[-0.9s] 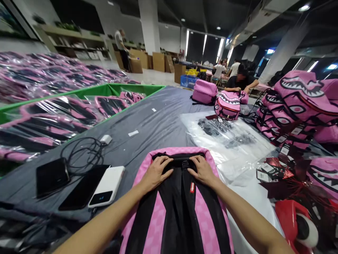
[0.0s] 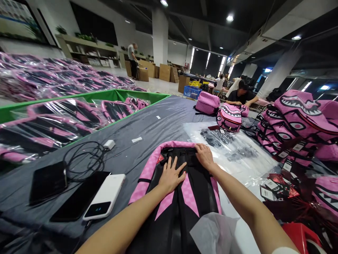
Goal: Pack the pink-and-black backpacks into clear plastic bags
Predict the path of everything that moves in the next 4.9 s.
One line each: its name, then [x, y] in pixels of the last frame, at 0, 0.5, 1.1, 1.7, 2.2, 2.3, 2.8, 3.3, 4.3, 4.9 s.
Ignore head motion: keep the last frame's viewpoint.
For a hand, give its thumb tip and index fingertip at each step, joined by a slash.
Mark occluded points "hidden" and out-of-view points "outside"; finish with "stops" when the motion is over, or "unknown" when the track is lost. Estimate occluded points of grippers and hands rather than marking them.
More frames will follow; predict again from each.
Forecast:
pink-and-black backpack with black straps: [177, 196] [176, 194] [176, 188] [177, 189] [172, 193] [172, 197] [176, 198] [174, 181] stops
pink shark-face backpack: hidden hidden [202, 129] [202, 129] [202, 129] [202, 129] [202, 129] [202, 129] [173, 122] [173, 124]
left hand: [184, 174]/[186, 163] [182, 167]/[182, 159] [192, 244]/[186, 248] [175, 191]/[179, 178] [178, 197]/[187, 187] [177, 205]/[185, 191] [192, 178]/[190, 163] [189, 184]/[190, 167] stops
right hand: [197, 154]/[193, 148] [191, 157]/[190, 151] [179, 205]/[171, 197] outside/[170, 248] [170, 240]/[170, 236] [174, 248]/[173, 242] [210, 218]/[209, 213] [224, 143]/[227, 139] [163, 123]/[169, 123] [212, 133]/[212, 136]

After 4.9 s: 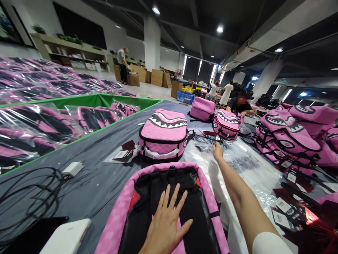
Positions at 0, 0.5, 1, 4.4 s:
pink-and-black backpack with black straps: [166, 222] outside outside outside
clear plastic bag: [235, 162] [230, 163] [232, 188] outside
left hand: [189, 217]/[188, 192] [213, 221]/[224, 226] [218, 191]/[231, 202] outside
right hand: [211, 143]/[211, 147] [243, 194]/[252, 203] outside [230, 199]/[228, 193]

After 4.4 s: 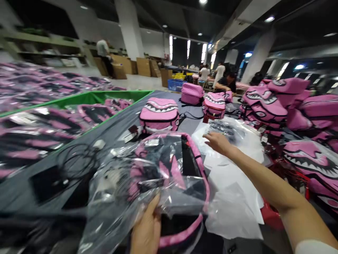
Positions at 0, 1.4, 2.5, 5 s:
clear plastic bag: [143, 187] [166, 184] [150, 174] hidden
left hand: [158, 196]/[153, 191] [171, 205]/[171, 215] unknown
right hand: [203, 144]/[202, 142] [169, 221]/[174, 206] [207, 167]/[204, 169] unknown

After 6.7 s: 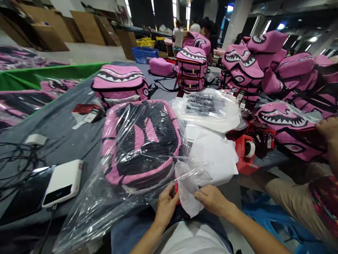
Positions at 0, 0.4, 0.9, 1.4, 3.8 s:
clear plastic bag: [135, 162] [135, 162] [135, 162] [135, 162] [153, 135]
white tissue paper sheet: [190, 187] [187, 190] [191, 191] [190, 205] hidden
left hand: [183, 189]/[184, 184] [171, 195]/[181, 187] [182, 194]/[189, 191] [186, 196]/[197, 194] unknown
right hand: [199, 196]/[196, 198] [198, 197]/[187, 190] [202, 194]/[198, 189] [199, 202]/[195, 193] [207, 174]/[205, 181]

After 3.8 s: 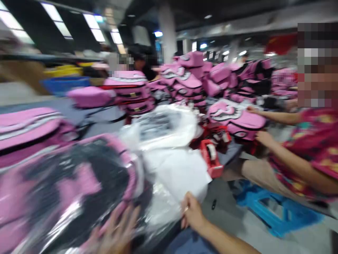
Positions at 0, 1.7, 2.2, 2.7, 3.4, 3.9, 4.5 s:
clear plastic bag: [79, 198] [106, 210] [78, 242] [68, 250] [71, 230] [58, 240] [62, 234]

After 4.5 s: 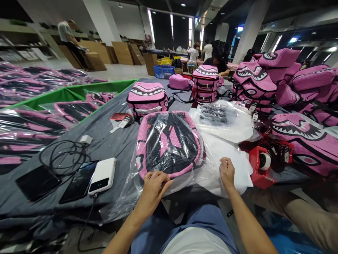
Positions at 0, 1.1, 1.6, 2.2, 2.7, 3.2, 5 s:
left hand: [171, 179]/[168, 184] [174, 176]/[173, 176] unknown
right hand: [223, 159]/[220, 162] [252, 163]/[250, 167] [269, 170]/[267, 177] [238, 177]/[239, 185] [181, 169]/[182, 164] [190, 190]/[177, 179] [249, 184]/[256, 195]

